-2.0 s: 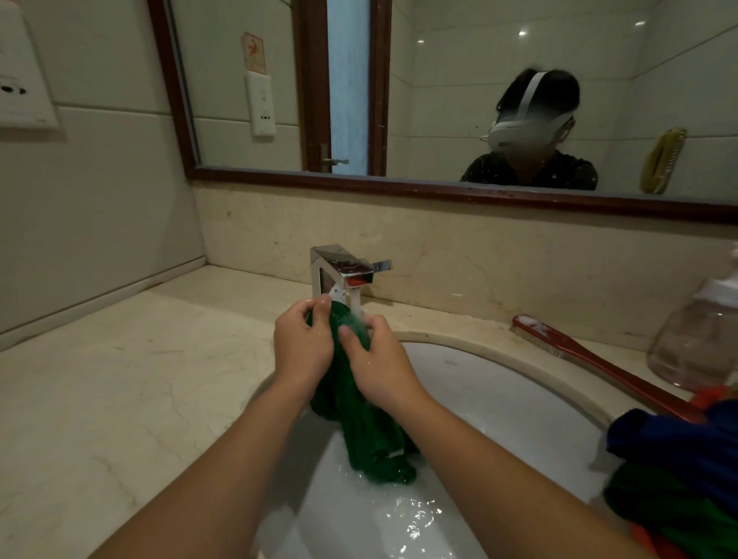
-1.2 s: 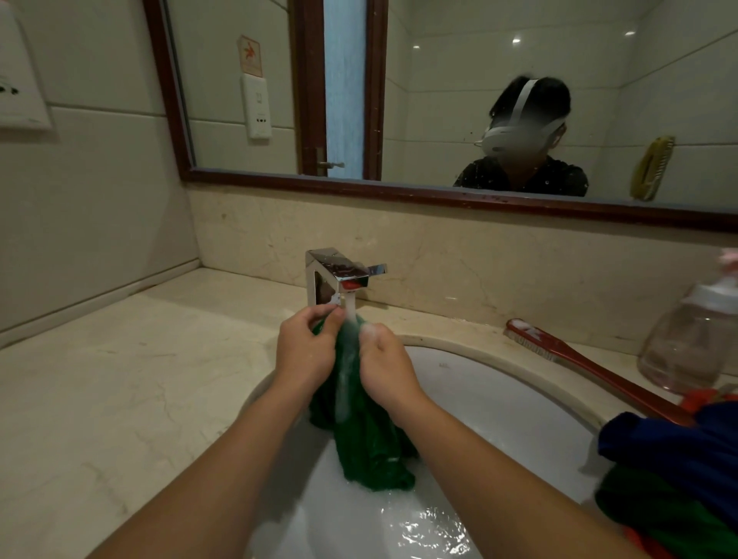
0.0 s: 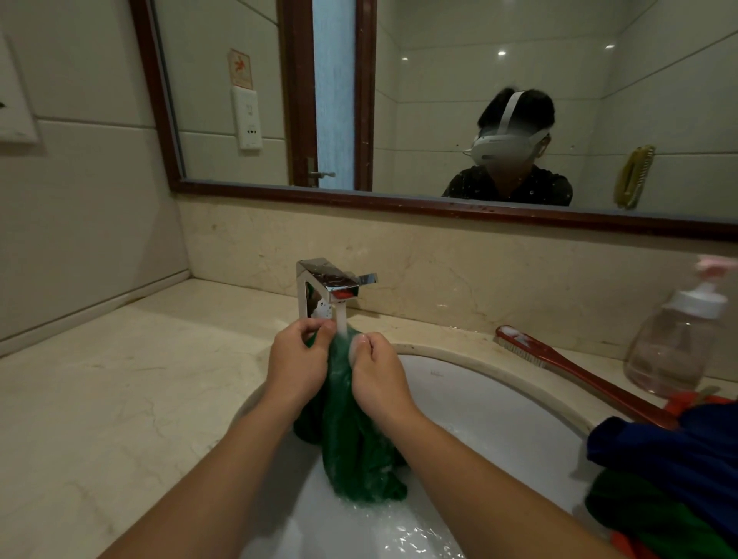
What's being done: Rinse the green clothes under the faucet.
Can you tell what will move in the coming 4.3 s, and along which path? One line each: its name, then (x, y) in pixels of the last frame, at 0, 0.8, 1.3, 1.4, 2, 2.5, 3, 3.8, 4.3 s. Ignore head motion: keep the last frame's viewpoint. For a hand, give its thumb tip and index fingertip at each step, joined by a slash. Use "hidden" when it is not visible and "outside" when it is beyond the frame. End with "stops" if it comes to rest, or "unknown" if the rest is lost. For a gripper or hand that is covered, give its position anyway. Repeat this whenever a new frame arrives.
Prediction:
green shirt: (349, 429) (340, 426) (354, 419) (347, 423) (365, 413) (341, 426) (373, 412) (351, 418) (370, 428)
left hand: (328, 318)/(332, 321) (307, 303)/(313, 314) (335, 316)/(339, 331) (321, 308)/(327, 323) (347, 325)/(349, 335) (315, 303)/(326, 315) (337, 320)/(349, 331) (315, 311)/(322, 325) (340, 321)/(343, 316)
right hand: (361, 332)/(348, 348) (344, 333)/(340, 346) (369, 317)/(357, 324) (346, 330)/(338, 340) (387, 313)/(376, 320) (347, 332)/(336, 357) (380, 316)/(372, 334) (354, 325)/(353, 327) (355, 326)/(334, 338)

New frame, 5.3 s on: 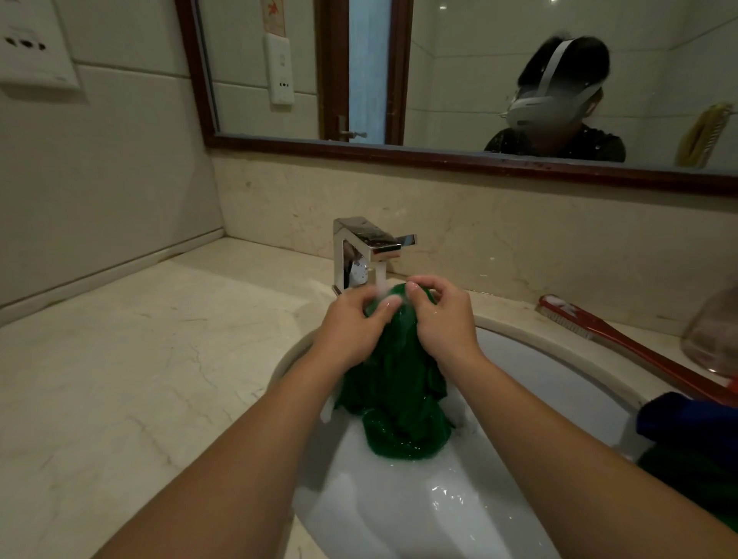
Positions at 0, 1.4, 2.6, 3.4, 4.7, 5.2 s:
green shirt: (398, 378) (395, 377) (382, 384) (401, 390) (393, 393) (405, 381)
left hand: (396, 293)/(400, 300) (394, 294)/(391, 300) (365, 280)/(368, 279) (381, 289)/(383, 301) (368, 276)/(358, 253) (397, 289)/(380, 281)
right hand: (411, 281)/(405, 276) (421, 280)/(414, 284) (386, 297)/(384, 302) (403, 289)/(385, 303) (374, 295)/(374, 296) (411, 276)/(405, 278)

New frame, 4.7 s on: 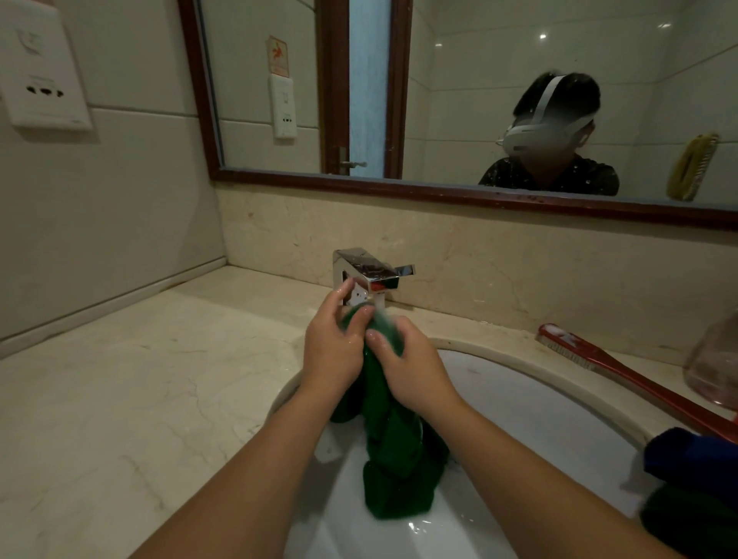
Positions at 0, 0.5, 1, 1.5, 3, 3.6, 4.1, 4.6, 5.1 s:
green shirt: (392, 429) (404, 416) (385, 424) (388, 418) (373, 397) (377, 385) (390, 402) (396, 412) (395, 414)
left hand: (366, 308)/(357, 285) (395, 321)/(379, 312) (364, 304)/(345, 290) (355, 309)/(363, 307) (345, 297)/(350, 303) (355, 294)/(356, 297) (354, 296)/(353, 298) (404, 313)/(400, 315) (374, 305)/(381, 315)
right hand: (372, 327)/(372, 328) (409, 307)/(403, 310) (389, 317)/(388, 319) (380, 319)/(382, 321) (394, 318)/(407, 299) (411, 300)/(404, 292) (402, 312)/(397, 310) (409, 305)/(398, 304) (394, 310)/(394, 309)

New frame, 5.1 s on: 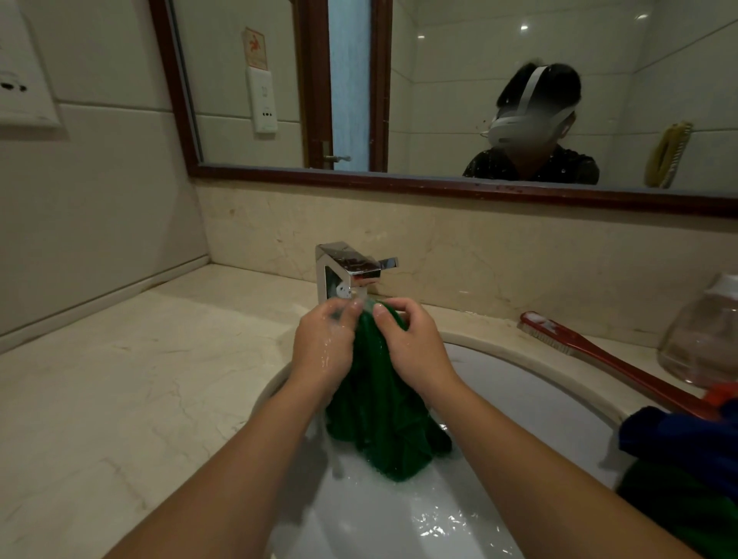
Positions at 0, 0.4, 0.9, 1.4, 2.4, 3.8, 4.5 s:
green shirt: (381, 403) (363, 395) (384, 390) (377, 388) (365, 388) (391, 426) (284, 395)
left hand: (357, 297)/(365, 307) (341, 289)/(342, 291) (351, 293)/(351, 299) (345, 293)/(344, 290) (319, 282)/(321, 278) (355, 326)/(354, 303) (209, 135)/(212, 141)
right hand: (378, 301)/(378, 301) (374, 311)/(371, 308) (395, 298)/(390, 297) (394, 298)/(387, 298) (372, 308)/(360, 312) (398, 333)/(393, 315) (258, 157)/(255, 156)

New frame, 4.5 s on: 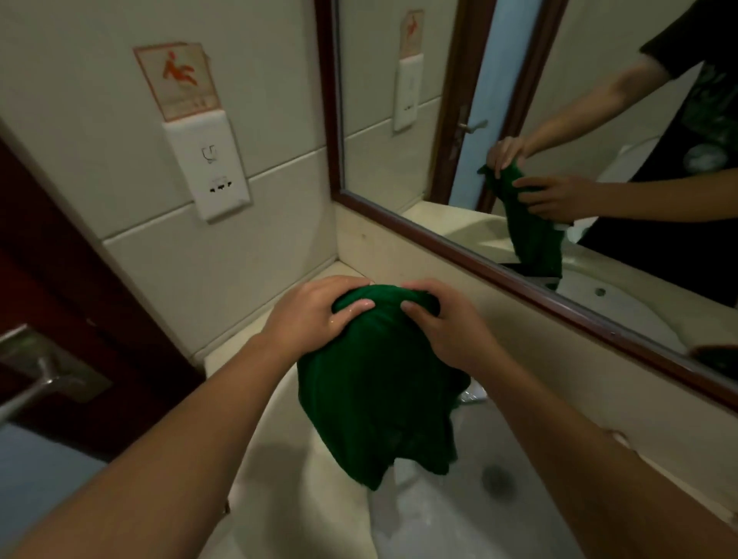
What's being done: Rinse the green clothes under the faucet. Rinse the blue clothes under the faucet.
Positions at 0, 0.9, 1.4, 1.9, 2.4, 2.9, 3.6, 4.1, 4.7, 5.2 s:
green shirt: (378, 386) (344, 376) stops
blue garment: outside outside outside outside outside outside (452, 460) (436, 456) (441, 456) (438, 450)
left hand: (367, 297)/(365, 279) (626, 440)/(622, 421) outside outside outside (600, 520)/(602, 512) (454, 408)/(449, 410) (445, 406)/(435, 424) (454, 410)/(448, 423) (448, 393)/(448, 411)
right hand: (400, 302)/(397, 291) (668, 484)/(664, 470) outside outside outside (654, 538)/(653, 545) (481, 410)/(479, 408) (459, 417)/(452, 420) (473, 420)/(466, 419) (469, 408)/(466, 406)

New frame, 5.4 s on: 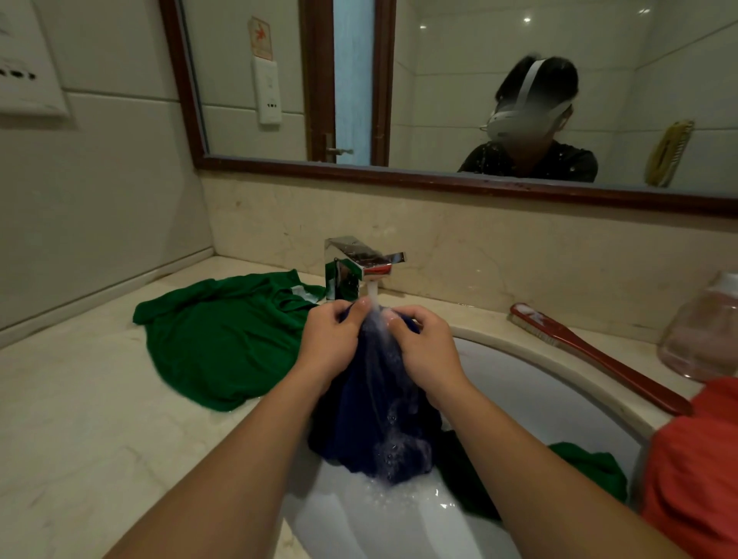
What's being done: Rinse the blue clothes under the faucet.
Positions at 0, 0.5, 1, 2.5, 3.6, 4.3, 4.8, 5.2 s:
blue garment: (375, 403) (375, 405) (369, 413) (372, 398) (376, 398) (385, 398) (376, 393) (381, 389)
left hand: (366, 297)/(372, 318) (368, 300)/(378, 315) (356, 314)/(360, 301) (353, 296)/(361, 303) (365, 302)/(366, 299) (380, 304)/(375, 297) (359, 297)/(360, 290) (363, 298)/(362, 290)
right hand: (390, 311)/(384, 314) (398, 308)/(389, 309) (377, 319)/(375, 312) (380, 301)/(375, 297) (387, 303)/(377, 307) (379, 309)/(374, 304) (372, 312)/(371, 303) (383, 312)/(380, 299)

